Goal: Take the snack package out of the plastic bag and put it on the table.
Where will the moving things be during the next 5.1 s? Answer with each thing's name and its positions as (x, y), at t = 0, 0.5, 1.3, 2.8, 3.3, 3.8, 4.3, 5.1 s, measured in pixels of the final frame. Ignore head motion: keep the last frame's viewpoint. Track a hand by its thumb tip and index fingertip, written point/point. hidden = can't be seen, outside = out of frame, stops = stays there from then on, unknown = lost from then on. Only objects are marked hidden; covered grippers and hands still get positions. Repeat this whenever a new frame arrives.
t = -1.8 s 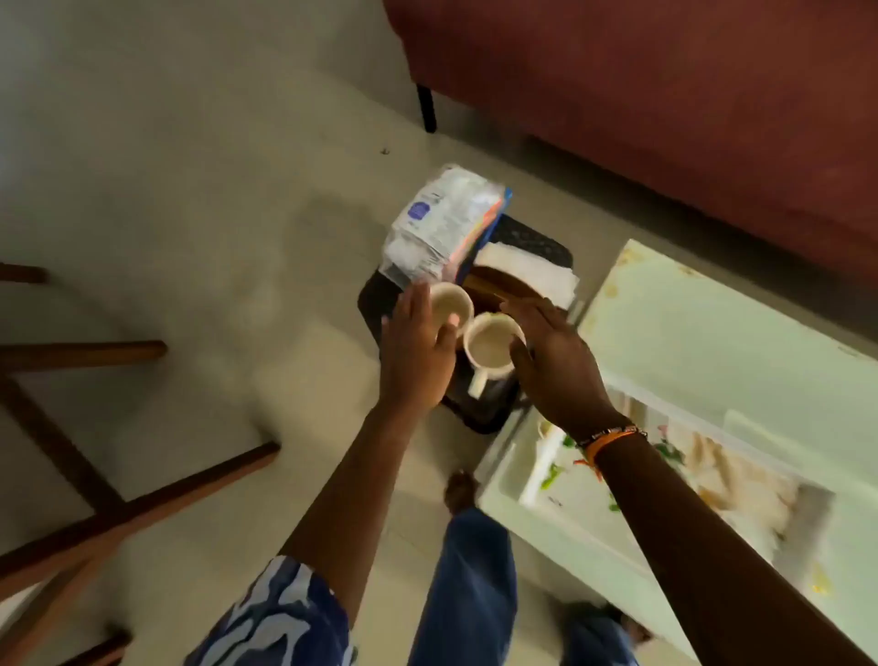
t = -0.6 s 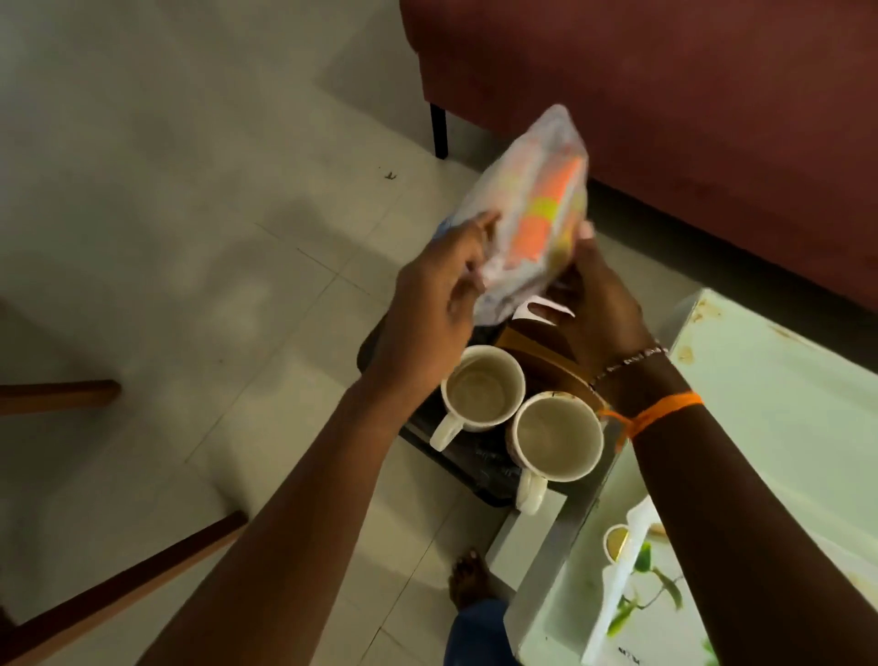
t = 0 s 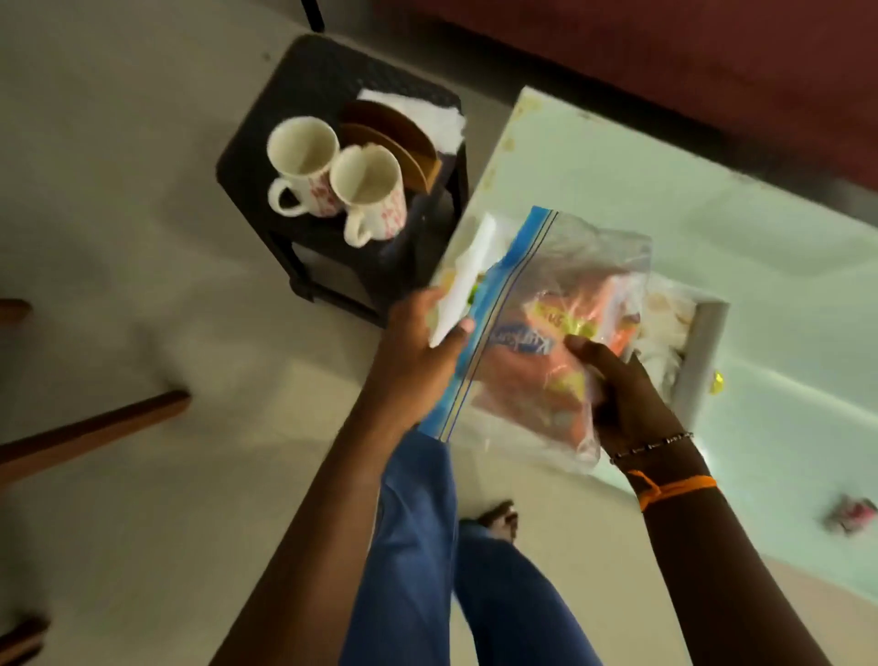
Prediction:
clear zip bag with blue seal: (542, 336) (514, 410) (508, 463) (575, 383) (544, 392) (517, 416) (531, 402) (566, 401)
orange Kurkure snack packet: hidden hidden hidden hidden hidden hidden (578, 388) (674, 408)
left hand: (471, 312)/(464, 295) (529, 419)/(540, 394) (425, 413)/(430, 378) (617, 396)/(599, 323) (585, 427)/(571, 348) (519, 455)/(486, 375) (570, 434)/(554, 348) (584, 440)/(575, 360)
right hand: (571, 343)/(558, 320) (522, 406)/(500, 394) (558, 420)/(546, 400) unknown

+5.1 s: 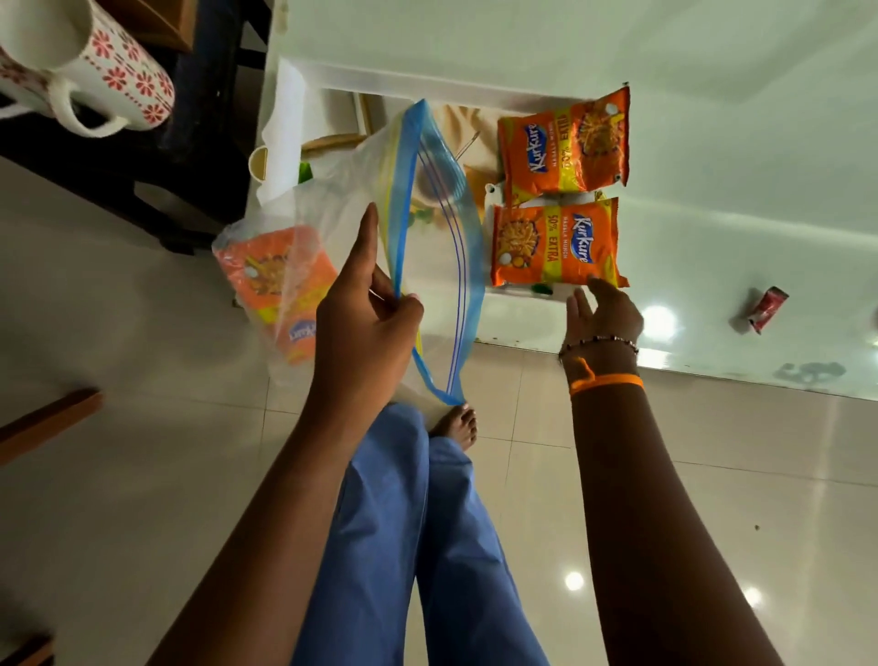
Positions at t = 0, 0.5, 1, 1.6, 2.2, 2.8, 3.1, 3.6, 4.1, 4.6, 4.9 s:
clear zip bag with blue seal: (357, 247) (311, 263) (286, 272) (328, 253) (337, 237) (303, 233) (256, 261) (199, 316) (226, 305) (225, 313) (302, 336)
orange Kurkure snack packet: hidden hidden hidden (459, 194) (486, 91) (455, 98) stops
orange Kurkure snack packet: hidden hidden hidden hidden (379, 254) (347, 250) (340, 268) (331, 292) (460, 243) (437, 235) (437, 235)
left hand: (409, 294)/(369, 197) (373, 323)/(313, 222) (338, 330)/(268, 231) (402, 273)/(339, 173) (371, 264)/(321, 167) (334, 268)/(283, 184) (269, 308)/(210, 213) (254, 328)/(238, 255) (248, 320)/(226, 245) (283, 310)/(251, 239) (348, 311)/(269, 241)
right hand: (588, 295)/(599, 293) (356, 276)/(332, 299) (338, 255)/(329, 276) (467, 192)/(488, 172) (501, 90)/(505, 79) (385, 210)/(365, 210) (322, 305)/(323, 296) (346, 280)/(308, 261) (494, 240)/(471, 211) (448, 335)/(437, 293) (349, 403)/(344, 392)

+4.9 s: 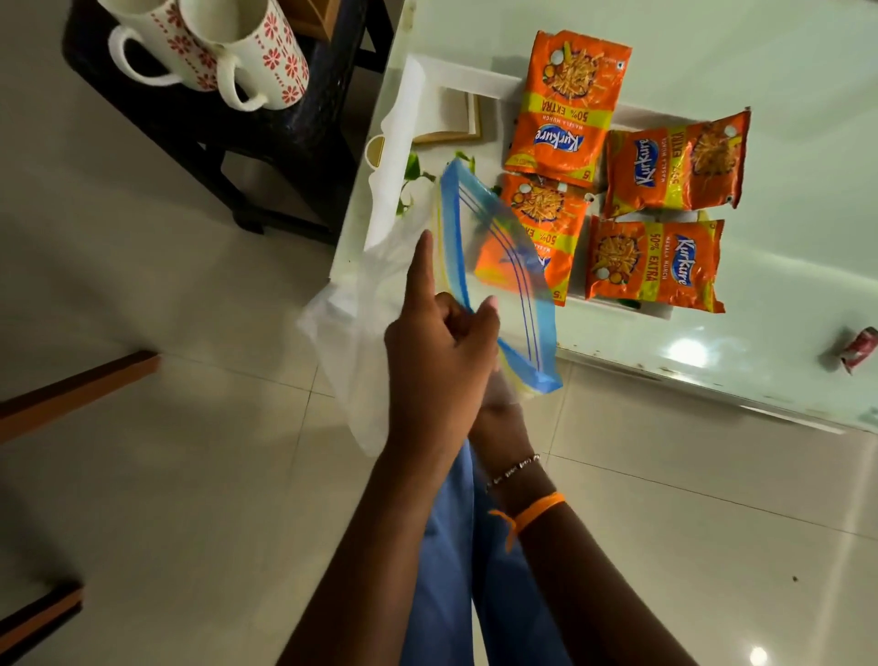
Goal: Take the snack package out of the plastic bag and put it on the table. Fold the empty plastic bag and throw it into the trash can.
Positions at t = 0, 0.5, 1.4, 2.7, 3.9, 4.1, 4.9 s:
clear zip bag with blue seal: (425, 316) (513, 310) (770, 373) outside outside outside outside
left hand: (491, 294)/(424, 220) (426, 285)/(404, 285) (580, 319)/(600, 243) outside outside outside outside
right hand: (444, 389)/(446, 377) (598, 304)/(585, 293) (723, 425)/(792, 344) outside outside outside outside

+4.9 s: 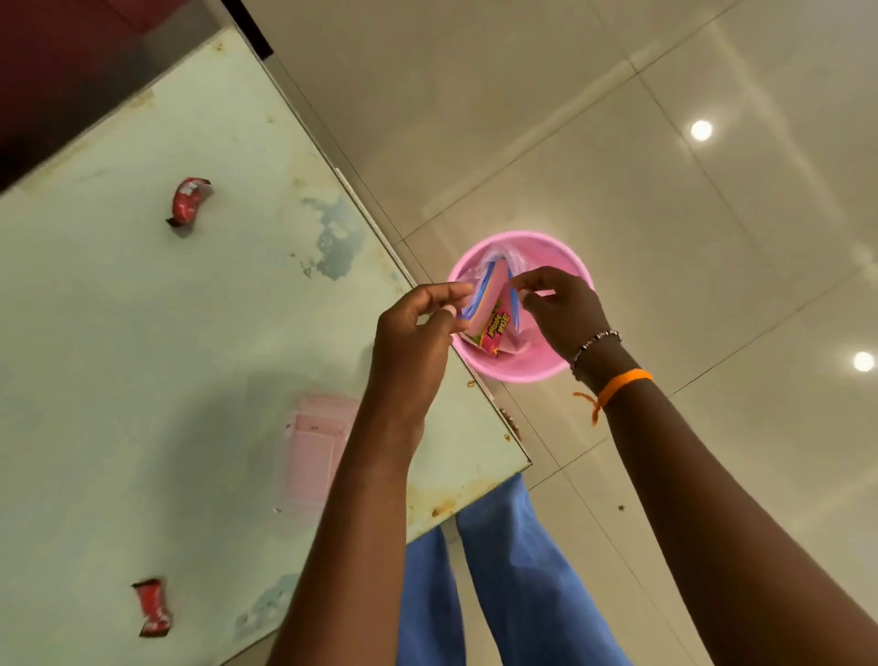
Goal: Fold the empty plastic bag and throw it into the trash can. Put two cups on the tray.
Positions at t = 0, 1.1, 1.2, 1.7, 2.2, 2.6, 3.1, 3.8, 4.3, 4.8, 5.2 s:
left hand: (446, 310)/(473, 287) outside outside outside outside outside outside outside outside outside outside
right hand: (528, 291)/(511, 280) outside outside outside outside outside outside outside outside outside outside

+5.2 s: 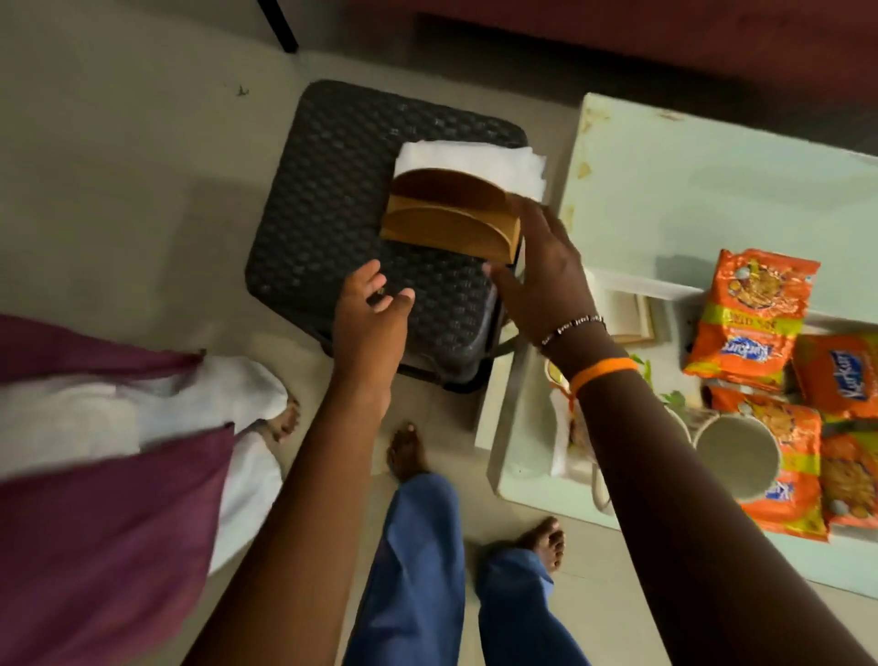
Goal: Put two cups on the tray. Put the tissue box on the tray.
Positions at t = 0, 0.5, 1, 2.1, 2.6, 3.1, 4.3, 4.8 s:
wooden tissue holder: (451, 217) (460, 235) (632, 332) (655, 375) stops
folded white tissues: (473, 165) (473, 165) (473, 165) (473, 165) (473, 165) (470, 173) (675, 373) (706, 386)
left hand: (406, 287)/(377, 256) (401, 265)/(401, 230) (570, 365)/(570, 312) (608, 381)/(613, 404) (504, 304)/(517, 287) (408, 216)/(420, 205) (604, 365)/(613, 341) (648, 383)/(680, 378)
right hand: (489, 265)/(508, 193) (489, 252)/(504, 197) (692, 369)/(706, 318) (716, 404)/(709, 354) (605, 295)/(602, 281) (497, 171)/(516, 189) (729, 386)/(739, 368) (841, 439)/(836, 423)

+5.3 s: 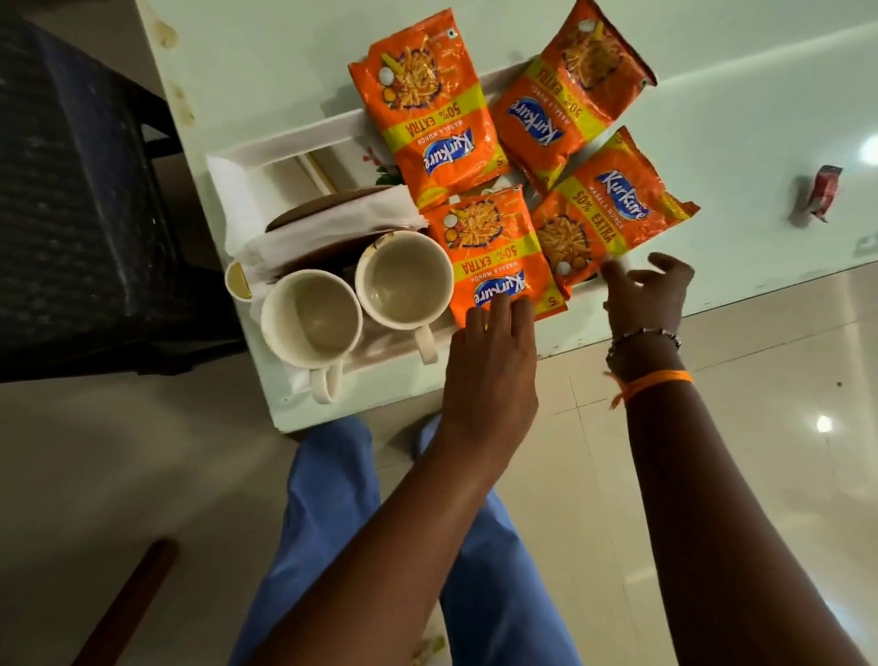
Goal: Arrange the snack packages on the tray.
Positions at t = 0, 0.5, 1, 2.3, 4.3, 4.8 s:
orange Kurkure snack packet: (571, 93) (571, 93) (571, 93) (608, 99) (642, 81) (642, 81)
orange Kurkure snack packet: (606, 213) (635, 220) (641, 202) stops
orange Kurkure snack packet: (428, 110) (428, 110) (428, 110) (419, 114) (485, 69) (485, 69)
orange Kurkure snack packet: (494, 254) (511, 278) (530, 290) (551, 245) stops
white printed serving tray: (409, 222) (409, 222) (409, 222) (409, 222) hidden (619, 6)
left hand: (531, 358)/(530, 301) (506, 340)/(534, 297) (555, 329)/(557, 297) (425, 129)/(394, 99) unknown
right hand: (599, 252)/(645, 256) (654, 237)/(657, 227) (718, 198)/(720, 215) (516, 116)/(499, 93) unknown

